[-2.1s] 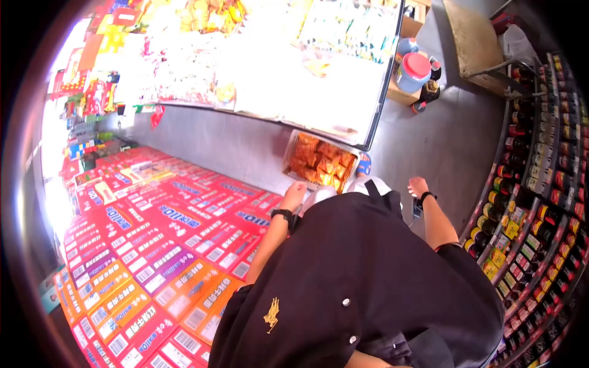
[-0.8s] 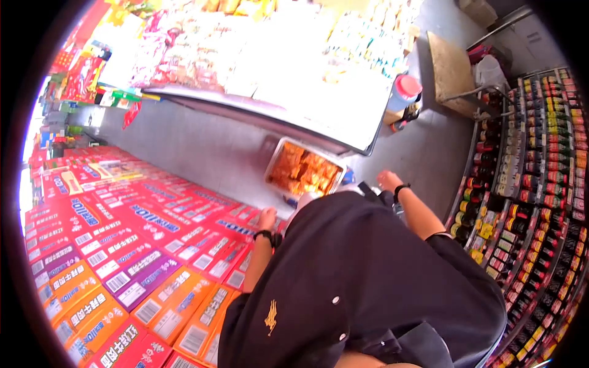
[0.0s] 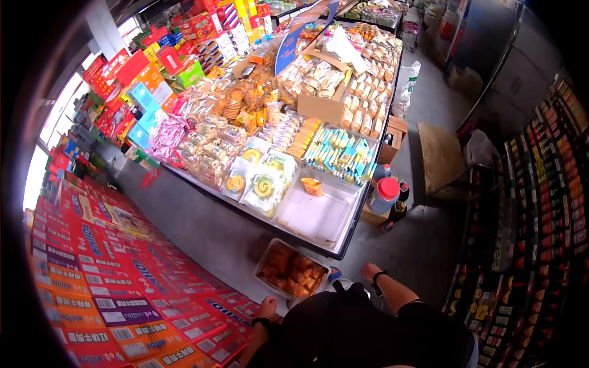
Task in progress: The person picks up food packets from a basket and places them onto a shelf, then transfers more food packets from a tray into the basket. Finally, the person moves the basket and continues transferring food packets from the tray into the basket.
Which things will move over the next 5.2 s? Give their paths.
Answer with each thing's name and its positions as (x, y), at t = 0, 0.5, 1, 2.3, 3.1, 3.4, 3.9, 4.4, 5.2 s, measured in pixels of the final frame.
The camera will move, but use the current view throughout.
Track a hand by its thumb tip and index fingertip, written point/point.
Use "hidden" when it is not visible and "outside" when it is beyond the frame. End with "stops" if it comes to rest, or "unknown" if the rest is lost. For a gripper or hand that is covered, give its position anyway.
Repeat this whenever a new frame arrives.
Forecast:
orange snack packet: hidden hidden hidden (293, 280) (321, 212) (318, 205) (309, 193) stops
left hand: (276, 299)/(276, 298) (268, 307)/(270, 308) (290, 300)/(292, 299) (278, 274)/(280, 275) (307, 210)/(299, 205) (314, 205)/(310, 206) (296, 217)/(299, 214) (266, 264)/(266, 263) (296, 288)/(292, 289)
right hand: (362, 271)/(364, 271) (344, 282)/(345, 283) (314, 280)/(317, 281) (283, 275)/(284, 271) (323, 210)/(326, 201) (321, 199)/(321, 190) (310, 211)/(307, 206) (273, 263)/(273, 262) (293, 286)/(296, 285)

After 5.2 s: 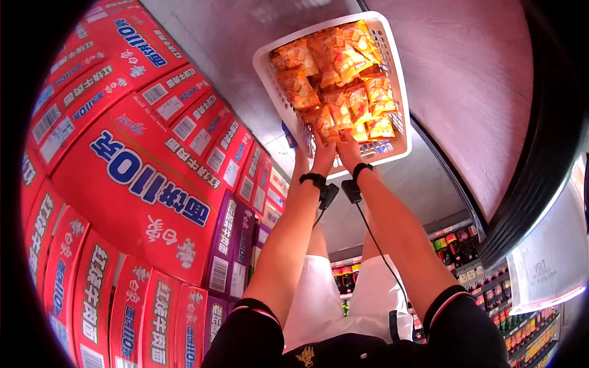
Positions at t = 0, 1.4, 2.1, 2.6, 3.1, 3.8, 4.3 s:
orange snack packet: (323, 122) (588, 205) stops
orange snack packet: hidden hidden hidden hidden hidden (374, 105) (417, 202)

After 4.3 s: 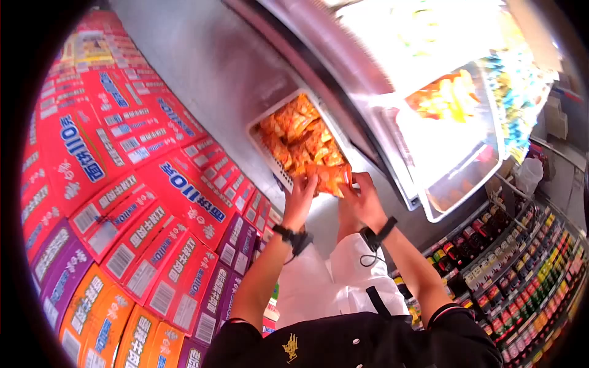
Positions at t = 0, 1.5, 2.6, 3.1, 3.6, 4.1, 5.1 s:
orange snack packet: (329, 178) (412, 124) stops
right hand: (343, 187)/(347, 177) (508, 339)/(513, 332) unknown

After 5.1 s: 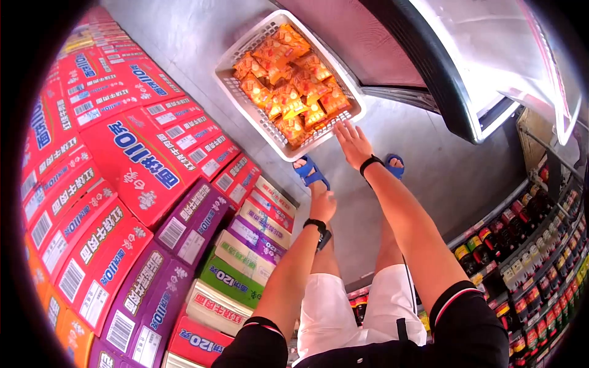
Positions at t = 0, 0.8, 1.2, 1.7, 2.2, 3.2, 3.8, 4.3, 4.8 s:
white plastic basket: (289, 85) (321, 116) (372, 159) (384, 157) stops
orange snack packet: hidden hidden hidden hidden hidden (423, 192) (508, 242) hidden hidden
left hand: (333, 198)/(331, 193) (313, 200)/(313, 199) (352, 188)/(350, 187) (358, 174)/(355, 172) (352, 141)/(347, 121) (391, 187)/(387, 183) (476, 241)/(458, 227) unknown
right hand: (349, 146)/(337, 126) (361, 176)/(356, 166) (414, 197)/(412, 186) (408, 189)/(408, 187) (379, 154)/(375, 148) (429, 198)/(431, 193) (515, 271)/(516, 253) unknown

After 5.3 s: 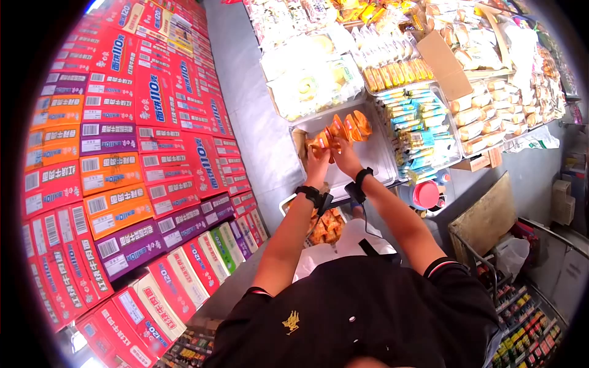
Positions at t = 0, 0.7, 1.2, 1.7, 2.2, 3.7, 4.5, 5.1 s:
orange snack packet: (321, 142) (315, 138) (315, 141) (308, 140) (311, 145) stops
left hand: (328, 148)/(314, 142) (323, 141)/(319, 137) (329, 141)/(318, 144) (327, 141)/(326, 142) (325, 158)/(323, 157) (316, 232)/(318, 232) (309, 224)/(308, 222) (299, 224)/(297, 216)
right hand: (331, 148)/(331, 136) (329, 137)/(326, 130) (347, 135)/(349, 130) (348, 143)/(350, 134) (352, 136)/(358, 133) (338, 229)/(340, 227) (308, 230)/(315, 225) (320, 234)/(320, 217)

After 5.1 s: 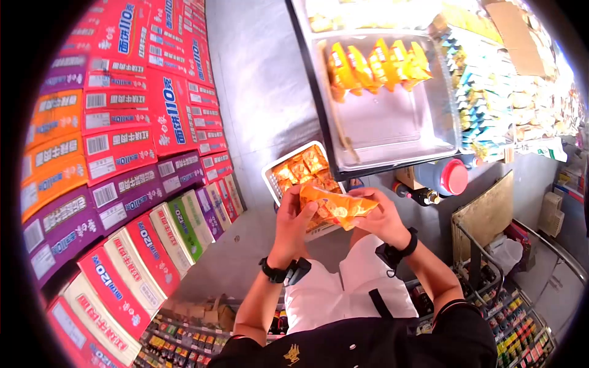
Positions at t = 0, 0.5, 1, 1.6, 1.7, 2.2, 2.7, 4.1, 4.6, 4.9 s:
orange snack packet: (337, 205) (425, 103) (422, 91) (426, 97) stops
orange snack packet: hidden hidden hidden hidden hidden (302, 198) (307, 211) (423, 91) (419, 92) (412, 99)
left hand: (314, 203)/(309, 187) (432, 119)/(418, 100) (436, 104)/(435, 90) (296, 200)/(299, 199) (288, 205)/(290, 203) (304, 206)/(300, 201) (306, 214)/(304, 211) (415, 108)/(406, 100) (421, 109)/(413, 95) (362, 153)/(370, 150)
right hand: (353, 223)/(352, 192) (443, 108)/(443, 102) (443, 117)/(445, 99) (339, 207)/(336, 200) (323, 209)/(320, 205) (312, 205)/(314, 204) (306, 213)/(312, 210) (427, 106)/(435, 88) (438, 119)/(443, 102) (398, 169)/(398, 157)

